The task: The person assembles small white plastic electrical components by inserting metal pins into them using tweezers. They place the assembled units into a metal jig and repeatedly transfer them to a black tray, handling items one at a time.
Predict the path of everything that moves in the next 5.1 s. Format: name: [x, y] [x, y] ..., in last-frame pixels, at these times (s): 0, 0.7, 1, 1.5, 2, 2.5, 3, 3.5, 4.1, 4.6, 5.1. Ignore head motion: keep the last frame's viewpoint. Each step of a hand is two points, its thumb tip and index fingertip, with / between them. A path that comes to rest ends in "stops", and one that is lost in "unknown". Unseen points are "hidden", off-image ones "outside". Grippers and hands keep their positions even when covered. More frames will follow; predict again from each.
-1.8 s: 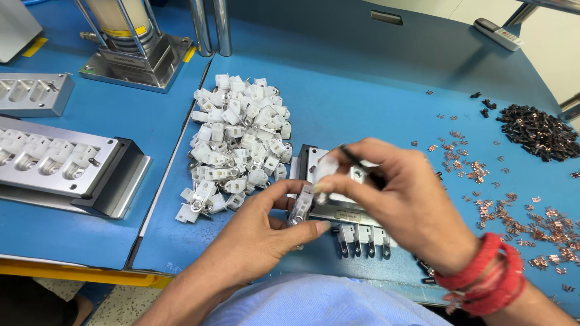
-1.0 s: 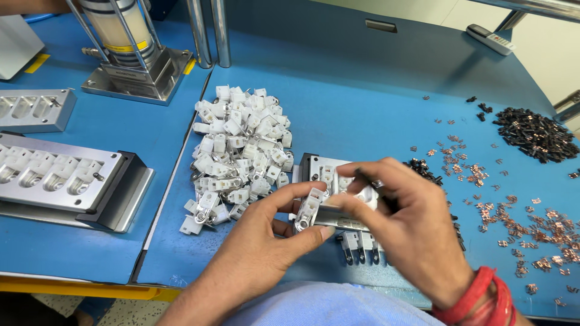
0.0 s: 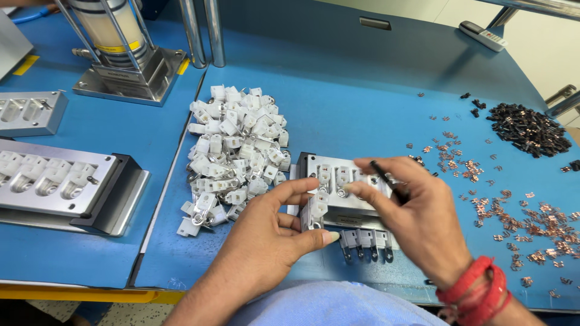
black metal tweezers: [390, 181] [400, 180] [405, 194] [380, 219] [420, 181] [468, 223] [464, 291] [448, 289] [365, 231] [378, 243] [361, 276]
white plastic component with metal loop: [314, 212] [320, 220] [323, 218] [354, 221] [399, 180] [396, 186] stops
white plastic component with metal loop: [188, 227] [188, 227] [188, 227] [188, 227] [188, 227] [188, 227] [192, 228] [188, 244] [321, 257] [260, 247] [276, 266]
small black pin with copper contact: hidden hidden hidden hidden hidden hidden [429, 272] [412, 278] [335, 229] [337, 282] [326, 280]
left hand: [328, 240]/[317, 183] [333, 247]/[330, 193] [335, 247]/[329, 194] [349, 261]/[344, 173] [309, 250]/[312, 210] [217, 234]/[181, 208] [205, 232]/[173, 208] [199, 244]/[176, 226] [312, 240]/[330, 223] [273, 244]/[276, 227] [306, 272]/[313, 251]
right hand: [353, 191]/[361, 166] [375, 192]/[381, 166] [368, 206]/[374, 178] [353, 237]/[349, 209] [394, 190]/[399, 165] [444, 222]/[448, 209] [437, 289]/[446, 279] [422, 292]/[425, 270] [333, 252]/[341, 247] [347, 256]/[357, 256] [336, 298]/[335, 270]

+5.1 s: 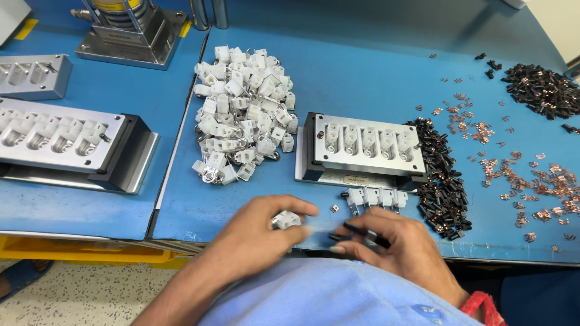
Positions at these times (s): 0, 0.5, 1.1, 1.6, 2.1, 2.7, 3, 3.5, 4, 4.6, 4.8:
black metal tweezers: [367, 235] [351, 204] [367, 203] [348, 193] [326, 182] [354, 180] [344, 184] [341, 187] [420, 227] [459, 243] [450, 238]
white plastic component with metal loop: [285, 220] hidden hidden hidden [264, 208] [270, 198] [275, 200] [294, 198] [321, 202] [332, 202] [334, 201]
small black pin with copper contact: [333, 237] [297, 215] [301, 208] [315, 207] [293, 205] [283, 196] [286, 197] hidden hidden hidden hidden
left hand: [314, 229]/[320, 211] [292, 214]/[297, 213] [296, 207]/[303, 205] [304, 207]/[308, 192] [285, 216]/[294, 187] [295, 208]/[298, 185] [298, 209]/[302, 192] [309, 213]/[311, 193] [325, 212]/[317, 193] [335, 210]/[331, 188] [338, 211]/[331, 183]
right hand: [343, 254]/[342, 229] [334, 214]/[342, 198] [334, 212]/[332, 202] [315, 222]/[321, 207] [293, 221]/[305, 214] [345, 195]/[341, 182] [338, 194]/[335, 179] [333, 199]/[333, 183] [409, 233]/[411, 215] [448, 251]/[450, 231] [439, 228]/[433, 221]

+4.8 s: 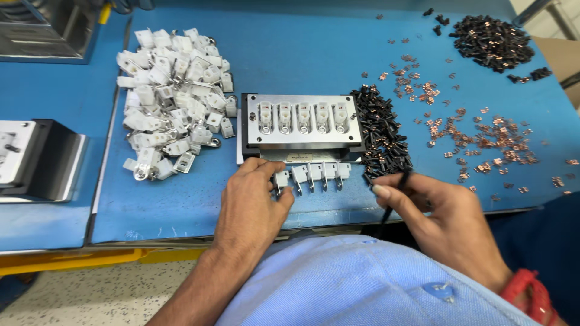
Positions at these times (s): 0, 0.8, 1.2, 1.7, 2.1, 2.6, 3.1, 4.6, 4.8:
black metal tweezers: [394, 201] [365, 196] [373, 204] [392, 209] [365, 224] [371, 213] [369, 177] [396, 172] [398, 178]
white plastic component with metal loop: hidden hidden hidden hidden hidden [177, 148] hidden [281, 166] [276, 179]
left hand: [290, 190]/[282, 162] [282, 191]/[277, 154] [271, 203]/[273, 169] [248, 202]/[260, 187] [245, 198]/[248, 190] [199, 149]/[184, 132] [286, 192]/[277, 172] [297, 167]/[279, 154] [296, 183]/[284, 168]
right hand: [383, 193]/[380, 187] [347, 175]/[350, 196] [362, 180]/[353, 188] [378, 174]/[374, 176] [364, 190]/[356, 190] [359, 187]/[342, 193] [360, 170]/[351, 181] [368, 186]/[376, 174] [369, 186]/[374, 174]

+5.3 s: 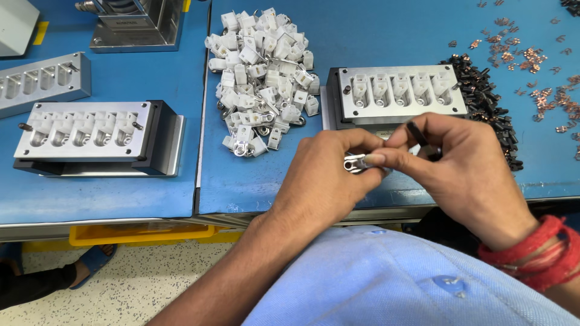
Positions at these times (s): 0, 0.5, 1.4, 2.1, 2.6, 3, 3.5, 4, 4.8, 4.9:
black metal tweezers: [422, 140] [508, 134] [435, 151] [502, 145] [533, 160] [491, 160] [483, 157] [480, 146] [463, 140] [466, 131]
white plastic component with metal loop: [357, 163] [363, 158] [342, 173] [340, 149] [351, 150] stops
white plastic component with metal loop: hidden hidden hidden hidden hidden [291, 117] [293, 119] [358, 150] [342, 154] [344, 155]
small black pin with copper contact: hidden hidden hidden hidden hidden hidden hidden [449, 161] [353, 150] [355, 152]
left hand: [378, 171]/[379, 148] [375, 170]/[369, 151] [344, 185]/[346, 158] [341, 159]/[308, 117] [298, 136]/[281, 105] [288, 128]/[279, 115] [298, 126]/[289, 113] [346, 130]/[360, 121] [368, 159]/[360, 141] [368, 162]/[358, 144]
right hand: [384, 159]/[391, 156] [489, 139]/[483, 127] [422, 157]/[414, 145] [496, 144]/[493, 133] [531, 143]/[524, 141] [459, 177]/[482, 167] [448, 173]/[472, 174] [454, 163]/[456, 163] [439, 151]/[428, 142] [469, 134]/[454, 126]

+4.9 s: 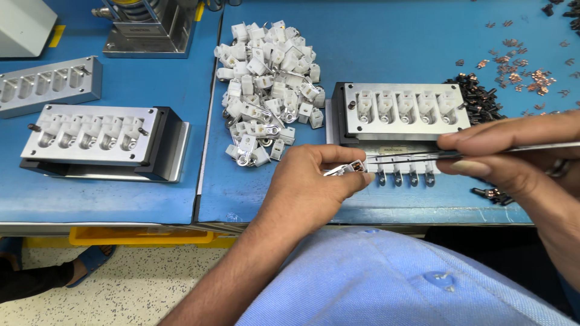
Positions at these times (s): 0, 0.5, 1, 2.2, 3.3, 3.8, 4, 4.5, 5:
black metal tweezers: [471, 152] [442, 158] [438, 160] [500, 192] [490, 159] [450, 167] [453, 175] [469, 196] [460, 192]
white plastic component with metal loop: [372, 167] [372, 167] [372, 167] [372, 167] [372, 167] [372, 167] [372, 167] [372, 167] [398, 165]
white plastic component with metal loop: [387, 167] [387, 167] [387, 167] [387, 167] [387, 167] [387, 167] [387, 167] [387, 167] [414, 166]
white plastic component with metal loop: [403, 167] [403, 167] [403, 167] [403, 167] [403, 167] [403, 167] [403, 167] [403, 167] [429, 165]
white plastic component with metal loop: [419, 167] [419, 167] [419, 167] [419, 167] [419, 167] [419, 167] [419, 167] [419, 167] [445, 165]
white plastic component with metal loop: [347, 169] [357, 177] [322, 168] [342, 165] [342, 165] [342, 165] [342, 165] [342, 165] [350, 165]
white plastic component with metal loop: hidden hidden [315, 117] [316, 108] [356, 165] [326, 172] [309, 163] [327, 164] [332, 164]
small black pin with copper contact: hidden hidden hidden [470, 191] [365, 162] hidden hidden hidden hidden
left hand: [371, 178]/[361, 158] [374, 189]/[373, 169] [331, 176]/[310, 141] [317, 118]/[321, 100] [368, 179]/[366, 157] [331, 184]/[330, 160] [315, 172]/[309, 144] [326, 174]/[324, 146] [335, 173]/[328, 146]
right hand: [474, 155]/[459, 146] [446, 161]/[436, 147] [441, 169]/[433, 151] [475, 204]/[491, 188] [461, 164]/[462, 150] [432, 178]/[429, 158] [436, 181]/[435, 165] [463, 174]/[456, 174] [455, 169]/[447, 178]

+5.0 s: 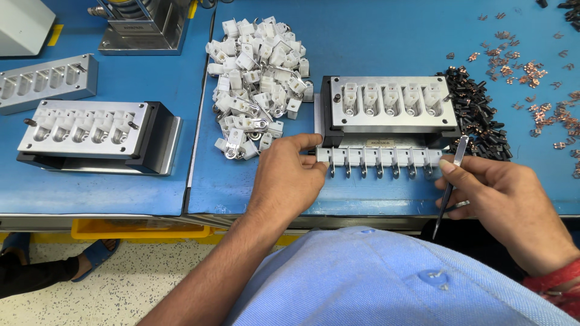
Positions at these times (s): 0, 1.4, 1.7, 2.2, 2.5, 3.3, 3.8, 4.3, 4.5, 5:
black metal tweezers: [450, 186] [447, 171] [448, 171] [513, 160] [507, 162] [505, 175] [489, 176] [481, 178] [484, 179] [461, 183]
left hand: [324, 167]/[318, 140] [301, 168]/[301, 158] [299, 167]/[300, 157] [300, 167]/[303, 158] [300, 166]/[303, 157] [308, 174]/[311, 168] [314, 174]/[315, 166] [319, 177]/[315, 170] stops
right hand: [445, 162]/[439, 172] [442, 175]/[434, 166] [440, 176]/[437, 166] [498, 153]/[502, 147] [486, 154]/[494, 149] [510, 166]/[528, 156] [500, 167]/[531, 155] [488, 169]/[519, 157] [493, 170]/[526, 161] [472, 178]/[488, 170]

